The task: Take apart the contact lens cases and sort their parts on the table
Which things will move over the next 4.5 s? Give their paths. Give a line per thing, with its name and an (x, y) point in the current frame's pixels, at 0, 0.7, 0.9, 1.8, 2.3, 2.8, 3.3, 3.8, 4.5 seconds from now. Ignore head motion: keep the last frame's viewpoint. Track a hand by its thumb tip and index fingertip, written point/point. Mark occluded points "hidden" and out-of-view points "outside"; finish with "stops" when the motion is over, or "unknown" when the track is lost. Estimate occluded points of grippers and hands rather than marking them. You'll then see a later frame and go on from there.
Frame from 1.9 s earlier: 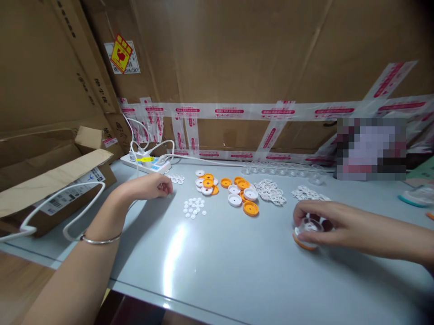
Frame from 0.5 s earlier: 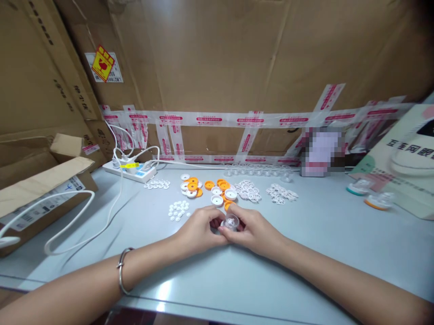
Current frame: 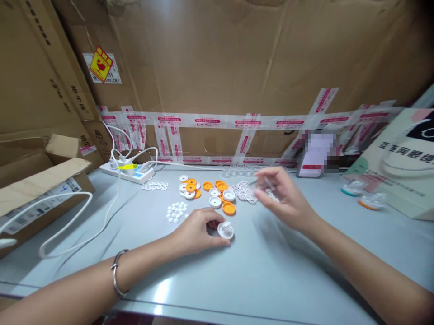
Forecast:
clear dome lid: (262, 187) (279, 174) (279, 174) hidden hidden hidden hidden hidden hidden
white lens basket: (227, 227) (226, 228) (226, 228) (224, 227) (237, 210) (230, 210) (223, 208) (226, 215) (232, 216)
left hand: (231, 243)/(229, 231) (229, 244)/(228, 232) (229, 244)/(228, 232) (230, 247)/(228, 233) (232, 254)/(233, 227) (230, 220)/(237, 209) (224, 215)/(226, 205) (221, 217)/(230, 214) (223, 217)/(232, 212)
right hand: (257, 189)/(258, 176) (273, 178)/(275, 171) (274, 177)/(277, 170) (224, 230)/(220, 230) (232, 214)/(225, 204) (232, 214)/(236, 205) (231, 211)/(226, 207) (227, 212)/(217, 211) (225, 211)/(223, 212)

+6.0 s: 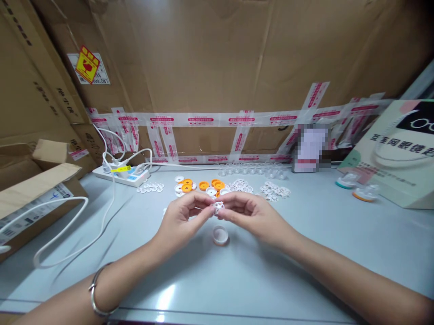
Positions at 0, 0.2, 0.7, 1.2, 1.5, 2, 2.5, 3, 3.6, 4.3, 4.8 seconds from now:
white inner tray: (220, 236) (220, 236) (220, 236) (220, 236) (220, 236) (220, 236) (220, 236) (220, 236) (220, 234) (236, 201) (239, 197)
white lens basket: (218, 208) (221, 203) (220, 207) (224, 212) (222, 212) (216, 209) (217, 211) (281, 191) hidden hidden hidden
white basket cover: (219, 208) (222, 203) (224, 207) (225, 212) (223, 212) (250, 184) hidden hidden hidden hidden hidden
left hand: (214, 209)/(216, 204) (213, 210)/(221, 201) (214, 210)/(226, 201) (217, 219)/(227, 210) (218, 219)/(226, 212) (211, 214)/(222, 204) (217, 218)/(224, 203) (220, 229)/(224, 209) (220, 252)/(218, 231) (216, 247)/(218, 234) (219, 247)/(218, 233)
right hand: (220, 210)/(214, 202) (218, 208)/(217, 206) (221, 208)/(218, 207) (222, 211)/(217, 210) (220, 210)/(218, 209) (248, 183)/(248, 185) (220, 211)/(215, 205) (278, 190)/(277, 188) (235, 223)/(238, 212) (236, 211)/(231, 198) (238, 204)/(234, 195)

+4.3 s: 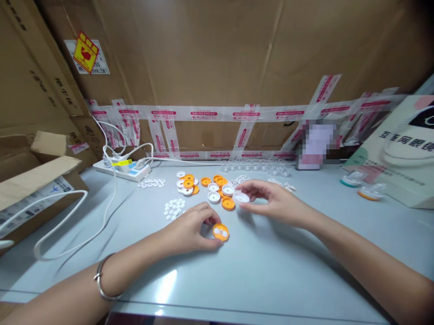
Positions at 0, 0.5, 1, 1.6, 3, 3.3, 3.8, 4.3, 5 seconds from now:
white inner tray: (241, 197) (242, 193) (244, 198) (217, 192) stops
small white gear: (217, 232) (217, 231) (218, 232) (217, 230) (221, 231) (180, 204) hidden hidden hidden
small white gear: (224, 234) (225, 233) (225, 234) (225, 232) (228, 234) (228, 233) (228, 234) (228, 233) (215, 214)
left hand: (220, 243)/(221, 230) (222, 243)/(221, 229) (222, 243)/(222, 229) (222, 242)/(223, 228) (214, 227)/(217, 230) (181, 203)/(181, 205) (175, 211)/(174, 213) (212, 230)/(214, 230) (232, 232)/(223, 236)
right hand: (240, 207)/(235, 193) (242, 200)/(238, 191) (243, 204)/(240, 194) (223, 202)/(221, 195) (226, 243)/(219, 232) (226, 243)/(218, 230) (227, 242)/(218, 230) (225, 243)/(218, 231) (226, 245)/(225, 239)

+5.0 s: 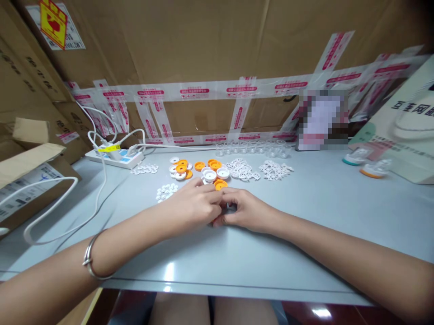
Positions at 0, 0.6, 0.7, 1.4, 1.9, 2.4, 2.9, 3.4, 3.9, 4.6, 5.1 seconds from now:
small white gear: (201, 196) (190, 181) (175, 184) hidden hidden hidden hidden hidden hidden hidden hidden
left hand: (219, 212)/(210, 217) (189, 185)/(190, 187) (174, 183)/(175, 185) (211, 213)/(211, 215) (215, 212)/(207, 214) (214, 212)/(210, 213) (211, 209)/(210, 213) (184, 191)/(183, 193) (136, 188)/(137, 189) (203, 208)/(205, 210) (212, 222)/(215, 218)
right hand: (214, 225)/(212, 220) (211, 226)/(206, 210) (211, 226)/(206, 210) (211, 225)/(210, 215) (212, 225)/(212, 216) (212, 225)/(211, 215) stops

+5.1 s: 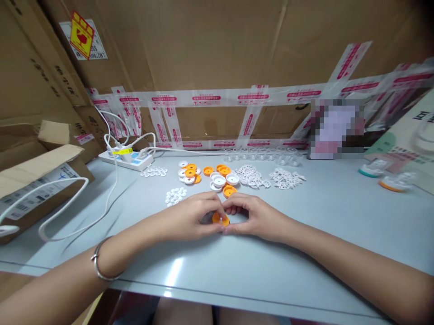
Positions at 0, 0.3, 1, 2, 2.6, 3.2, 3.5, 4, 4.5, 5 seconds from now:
orange lens case base: (220, 219) (221, 221) (182, 161) stops
small white disc: hidden hidden (222, 222) (221, 225) (172, 171) (139, 163) hidden hidden hidden hidden
teal lens case base with white tray: (370, 172) (370, 172) (370, 172) (369, 170) (311, 208) (242, 225) (232, 223) (226, 224) stops
clear dome lid: (376, 165) (376, 165) (376, 165) hidden (315, 197) (246, 217) (233, 214) (229, 215) (316, 153) (303, 157)
white lens basket: hidden hidden hidden hidden (312, 199) (245, 217) (234, 213) (229, 217) (224, 219) (224, 219)
left hand: (224, 229)/(226, 225) (225, 233)/(228, 225) (186, 164)/(186, 158) (217, 221)/(223, 226) (162, 175)/(168, 179) (139, 171)/(140, 165) (216, 239)/(216, 208) (230, 235)/(223, 226) (228, 238)/(228, 225) (227, 239)/(228, 225)
right hand: (222, 233)/(220, 218) (226, 240)/(218, 213) (233, 240)/(218, 204) (363, 162)/(369, 157) (310, 186)/(313, 182) (242, 229)/(244, 218) (220, 226)/(237, 212) (221, 225)/(229, 216) (307, 156)/(315, 151) (298, 163)/(302, 154)

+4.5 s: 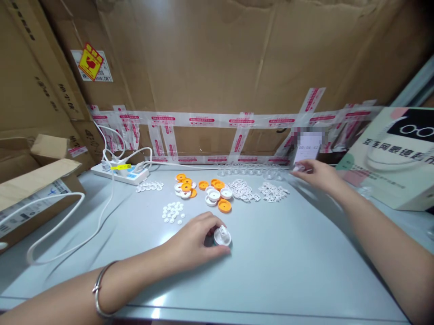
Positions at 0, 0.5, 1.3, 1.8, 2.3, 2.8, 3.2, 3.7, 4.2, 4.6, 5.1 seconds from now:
clear dome lid: (297, 171) (288, 174) hidden hidden hidden hidden hidden hidden hidden hidden hidden
white lens basket: (223, 232) (223, 232) (225, 233) (224, 230) (231, 216) (233, 204) (228, 200) (229, 203) (232, 210) (230, 212) (211, 192)
white basket cover: hidden hidden hidden hidden hidden (233, 204) (229, 200) (230, 203) (233, 210) (231, 212) (257, 180)
left hand: (228, 251)/(227, 238) (227, 251)/(227, 238) (227, 247)/(220, 238) (224, 245)/(218, 237) (223, 245)/(223, 233) (222, 242)/(230, 223) (225, 208)/(232, 199) (227, 208)/(233, 201) (226, 219)/(238, 210) (226, 215)/(233, 209) (214, 198)/(216, 192)
right hand: (291, 173)/(296, 168) (284, 179)/(286, 170) (224, 239)/(221, 237) (227, 232)/(220, 236) (235, 216)/(225, 217) (231, 205)/(229, 196) (231, 205)/(232, 195) (232, 201)/(226, 202) (231, 211)/(221, 207) (226, 212)/(224, 210) (254, 181)/(256, 180)

